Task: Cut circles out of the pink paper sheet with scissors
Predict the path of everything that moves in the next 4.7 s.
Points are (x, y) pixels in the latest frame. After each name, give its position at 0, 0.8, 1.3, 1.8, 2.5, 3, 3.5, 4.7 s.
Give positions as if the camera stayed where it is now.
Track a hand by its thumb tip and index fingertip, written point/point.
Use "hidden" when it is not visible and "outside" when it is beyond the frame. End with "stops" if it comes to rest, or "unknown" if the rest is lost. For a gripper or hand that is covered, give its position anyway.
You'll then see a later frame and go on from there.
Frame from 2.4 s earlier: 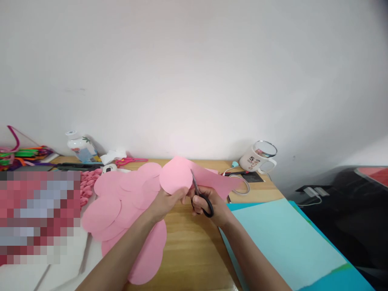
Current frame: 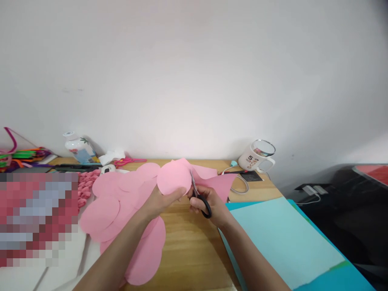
left hand: (185, 188)/(184, 186) (183, 183)/(184, 180) (186, 187)/(185, 180) (184, 186)/(184, 181) (184, 186)/(182, 174) (182, 186)/(183, 179) (180, 180)/(182, 176) (184, 186)/(185, 176)

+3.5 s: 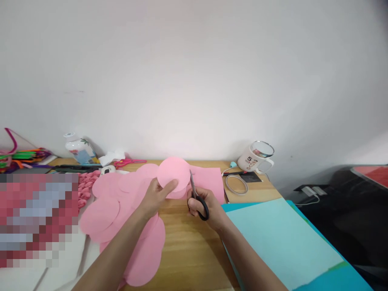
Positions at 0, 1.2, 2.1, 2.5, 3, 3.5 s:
left hand: (179, 181)/(182, 177) (184, 187)/(185, 177) (181, 183)/(182, 177) (182, 186)/(183, 177) (182, 185)/(181, 178) (179, 184)/(180, 183)

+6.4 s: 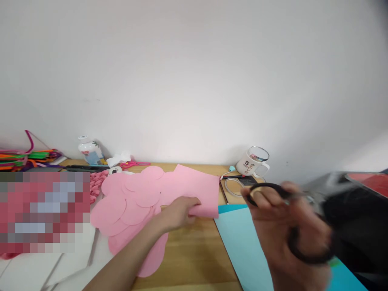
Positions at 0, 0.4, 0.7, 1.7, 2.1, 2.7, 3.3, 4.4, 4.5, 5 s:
black-handled scissors: hidden (226, 202) (204, 206) (252, 168) (243, 147) (204, 196) (187, 193) (196, 191) stops
pink paper sheet: (194, 191) (190, 172) (181, 164) (200, 169) (193, 156) (131, 143) (119, 160) (118, 164) (119, 162) (121, 162)
left hand: (193, 218)/(201, 212) (177, 172)/(176, 170) (158, 165)/(163, 162) (161, 186)/(178, 179) (186, 193)/(191, 184) (166, 165)/(166, 161) (169, 167)/(168, 165) (181, 180)/(173, 174) stops

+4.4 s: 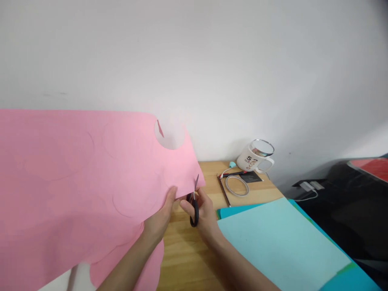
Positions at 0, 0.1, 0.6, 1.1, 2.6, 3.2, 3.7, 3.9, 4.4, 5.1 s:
pink paper sheet: (91, 178) (93, 176) (96, 175) (95, 175) (103, 172) (154, 183) (156, 182) stops

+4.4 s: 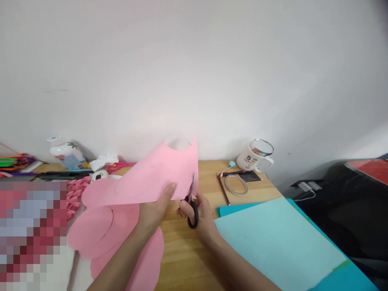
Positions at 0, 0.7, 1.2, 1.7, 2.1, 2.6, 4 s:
left hand: (173, 182)/(167, 173) (176, 185)/(167, 174) (177, 186)/(171, 177) (177, 185)/(169, 174) (178, 187)/(168, 175) (180, 189)/(172, 176) (181, 188)/(174, 176)
right hand: (179, 201)/(183, 199) (179, 206)/(183, 195) (182, 200)/(184, 197) (182, 201)/(186, 196) (182, 202)/(186, 198) (182, 204)/(190, 192) (181, 206)/(187, 192)

